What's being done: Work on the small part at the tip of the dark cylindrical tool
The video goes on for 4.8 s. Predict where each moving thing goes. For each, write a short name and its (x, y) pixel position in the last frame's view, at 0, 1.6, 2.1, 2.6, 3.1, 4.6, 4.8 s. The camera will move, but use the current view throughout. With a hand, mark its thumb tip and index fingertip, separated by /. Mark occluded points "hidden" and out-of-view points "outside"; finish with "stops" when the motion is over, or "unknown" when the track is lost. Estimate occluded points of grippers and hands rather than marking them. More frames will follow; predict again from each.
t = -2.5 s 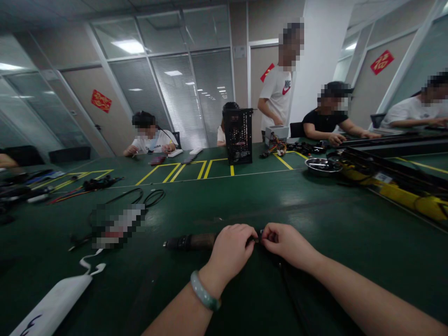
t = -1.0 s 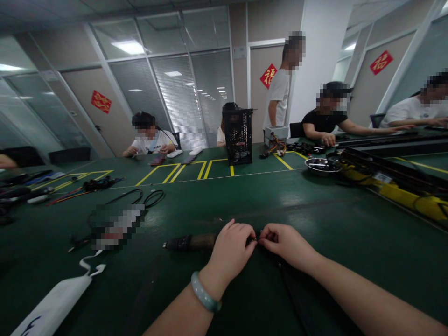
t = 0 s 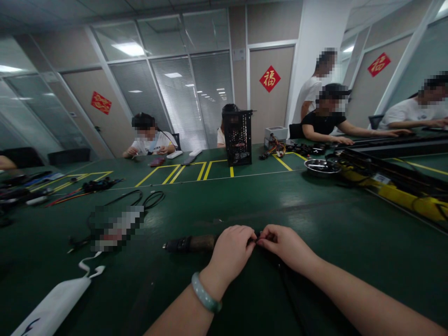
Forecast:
dark cylindrical electric screwdriver: (211, 244) hidden (430, 240) (229, 237) (215, 238) stops
left hand: (253, 243)/(256, 241) (261, 252)/(266, 239) (262, 253)/(266, 238) (260, 244)/(261, 224) (252, 250)/(257, 230) (256, 240)/(257, 235) (255, 238)/(257, 235)

